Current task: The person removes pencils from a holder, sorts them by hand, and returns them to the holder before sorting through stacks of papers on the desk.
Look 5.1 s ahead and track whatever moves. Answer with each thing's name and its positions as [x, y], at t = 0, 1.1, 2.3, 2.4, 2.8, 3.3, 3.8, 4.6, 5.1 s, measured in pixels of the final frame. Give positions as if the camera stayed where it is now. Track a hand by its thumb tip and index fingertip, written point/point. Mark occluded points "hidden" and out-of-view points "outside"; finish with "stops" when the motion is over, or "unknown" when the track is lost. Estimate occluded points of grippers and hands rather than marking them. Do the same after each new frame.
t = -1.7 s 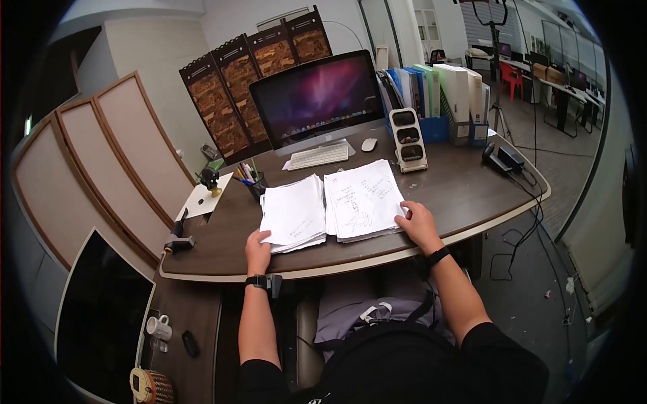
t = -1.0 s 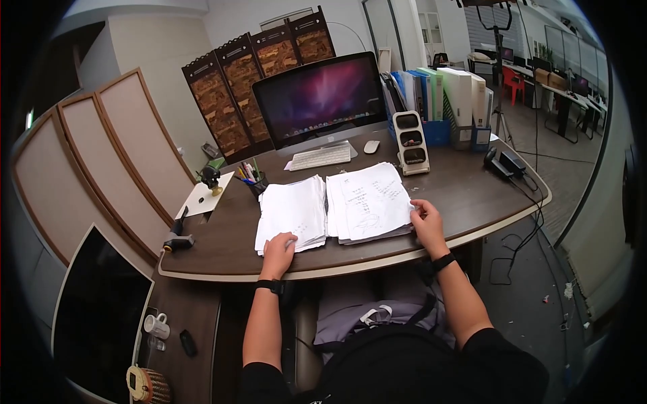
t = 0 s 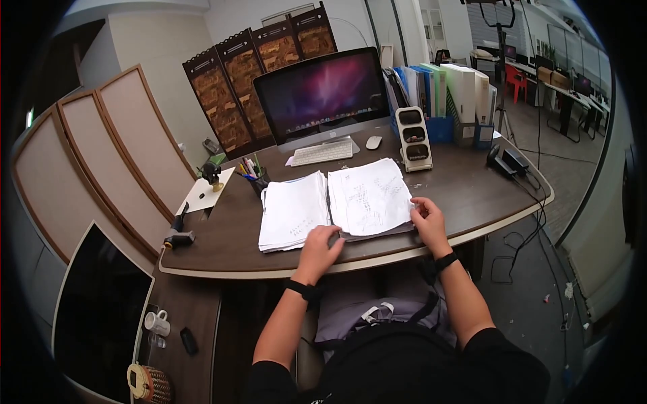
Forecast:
sheet with handwritten notes: [371, 198] [372, 199] [339, 188] [313, 181] [287, 196] [295, 200] [294, 208] stops
blank white sheet: hidden hidden [377, 192] [377, 192] [377, 192] [377, 192] [377, 192] [368, 190] [364, 192]
left hand: [342, 241]/[337, 229] [349, 238]/[353, 231] [288, 221]/[289, 209] [267, 223]/[267, 213] [259, 228]/[258, 221] [265, 231]/[266, 225] [261, 239]/[263, 228] [346, 231]/[344, 222] [345, 228]/[346, 224]
right hand: [412, 211]/[411, 203] [409, 209]/[413, 200] [407, 207]/[413, 202] [406, 207]/[413, 204] [404, 210]/[411, 205] [403, 212]/[410, 208] [403, 217]/[409, 206] [395, 226]/[403, 209] [394, 228]/[403, 208]

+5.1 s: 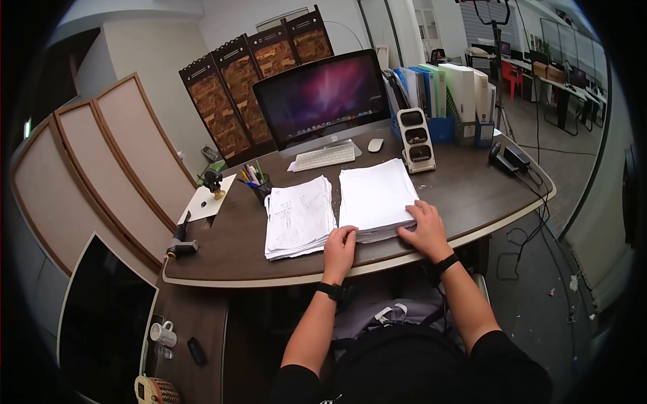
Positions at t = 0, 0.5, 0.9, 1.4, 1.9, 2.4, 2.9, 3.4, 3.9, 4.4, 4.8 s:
blank white sheet: [377, 196] [377, 203] [376, 198] [295, 205] [303, 210] [297, 214] [297, 214] [297, 214] hidden hidden hidden
sheet with printed text: hidden hidden hidden [377, 196] [379, 192] [377, 193] [375, 201] [326, 190] [300, 209] stops
left hand: [353, 231]/[354, 228] [350, 237]/[349, 236] [343, 238]/[347, 226] [266, 238]/[264, 229] [270, 240]/[268, 232] [345, 241]/[332, 221] [357, 245]/[353, 242] [299, 234]/[298, 237] [279, 234]/[277, 236] [279, 240]/[276, 240] [282, 247]/[278, 238]
right hand: [402, 230]/[410, 210] [410, 227]/[411, 207] [409, 222]/[410, 213] [403, 226]/[400, 209] [409, 219]/[406, 214] [417, 215]/[413, 213] [408, 226]/[406, 222] [408, 220]/[409, 212] [404, 228]/[406, 215] [402, 229]/[406, 218] [413, 216]/[411, 215]

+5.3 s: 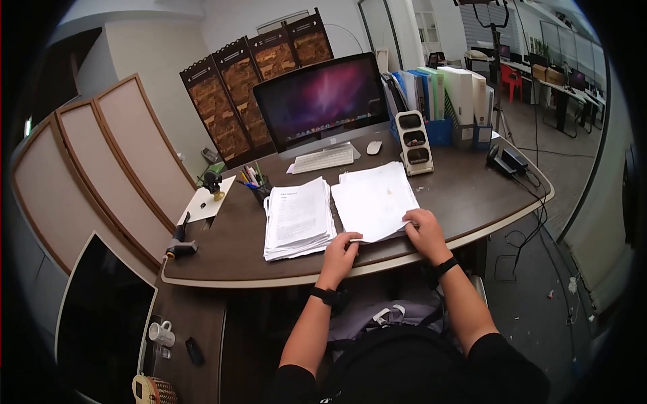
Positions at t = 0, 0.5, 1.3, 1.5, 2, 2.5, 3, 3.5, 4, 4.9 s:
blank white sheet: [374, 202] [356, 199] [301, 210] [299, 211] [299, 214] [299, 214] [299, 214] [299, 214] hidden hidden
sheet with small blue picture: hidden [388, 197] [380, 193] [378, 193] [380, 191] [378, 197] [377, 199] [362, 195] [296, 201] [298, 214]
sheet with dark picture and orange heading: hidden hidden [377, 223] [377, 223] [377, 223] hidden hidden hidden [370, 202] [374, 196]
left hand: [357, 243]/[358, 234] [335, 244]/[336, 240] [280, 242]/[279, 241] [278, 242]/[277, 240] [292, 246]/[283, 234] [356, 230]/[356, 228] [359, 234]/[360, 227] [337, 234]/[342, 232] [272, 233]/[275, 230] [353, 237]/[350, 220]
right hand: [409, 224]/[407, 221] [405, 229]/[406, 215] [408, 218]/[410, 220] [409, 218]/[411, 220] [412, 214]/[414, 216] [409, 216]/[410, 218] [409, 216]/[411, 217] [409, 215]/[410, 210] [395, 236]/[401, 219] [412, 218]/[406, 211]

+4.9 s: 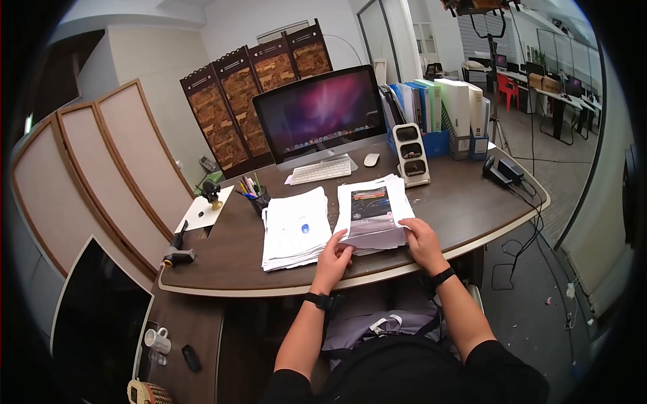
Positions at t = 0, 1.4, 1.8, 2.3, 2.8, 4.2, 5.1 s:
sheet with dark picture and orange heading: [371, 208] [297, 222] [295, 223] stops
left hand: [350, 248]/[347, 231] [277, 252]/[279, 245] [269, 255]/[267, 243] [334, 250]/[325, 232] [352, 245]/[355, 236] [344, 240]/[349, 238] [338, 243]/[343, 239]

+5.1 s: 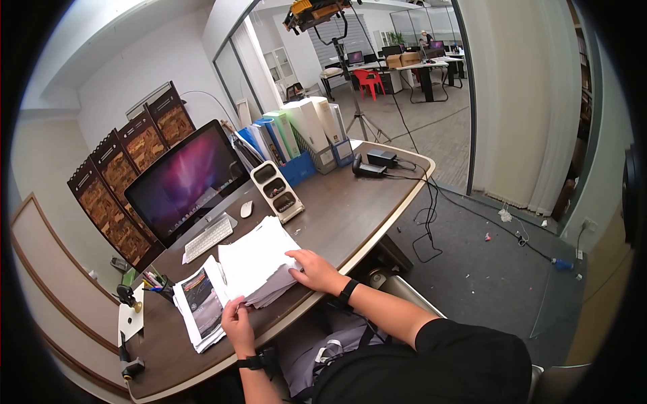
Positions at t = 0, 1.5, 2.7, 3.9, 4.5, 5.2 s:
blank white sheet: [257, 259] [206, 302] [201, 306] hidden hidden hidden
white sheet with faint markings: hidden [264, 254] [259, 259] [203, 294] [204, 302] [204, 302]
sheet with black-and-white photos: hidden hidden hidden [237, 275] [235, 270] [229, 285]
left hand: [240, 304]/[243, 298] [193, 342]/[189, 332] [249, 301]/[250, 294] [199, 330]/[199, 328] [197, 338]/[189, 329] [255, 309]/[257, 300]
right hand: [292, 270]/[289, 253] [291, 272]/[291, 270] stops

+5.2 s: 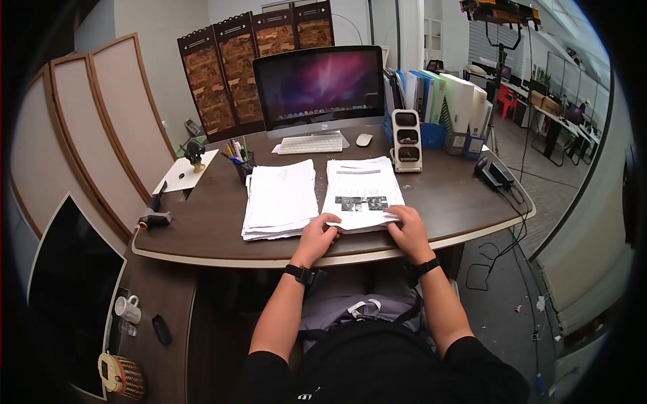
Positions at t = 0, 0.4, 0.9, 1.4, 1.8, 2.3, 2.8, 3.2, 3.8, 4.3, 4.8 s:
sheet with black-and-white photos: [362, 194] [360, 192] [297, 169] [287, 193] [285, 193] [285, 193] [285, 193] hidden hidden hidden hidden
sheet with printed table: hidden hidden [363, 190] [362, 190] [364, 185] [362, 188] [327, 168] [279, 174] [282, 190] [281, 196] [281, 196]
sheet with dark screenshot print: hidden hidden hidden hidden [366, 217] [366, 217] [366, 217] [366, 217] [363, 191] stops
left hand: [333, 230]/[339, 223] [326, 227]/[331, 223] [259, 211]/[262, 205] [250, 224]/[255, 218] [283, 223]/[283, 207] [334, 218]/[332, 202] [296, 213]/[297, 207] [255, 216]/[254, 211] [255, 221]/[256, 217] [236, 227]/[230, 215] [343, 227]/[330, 199]

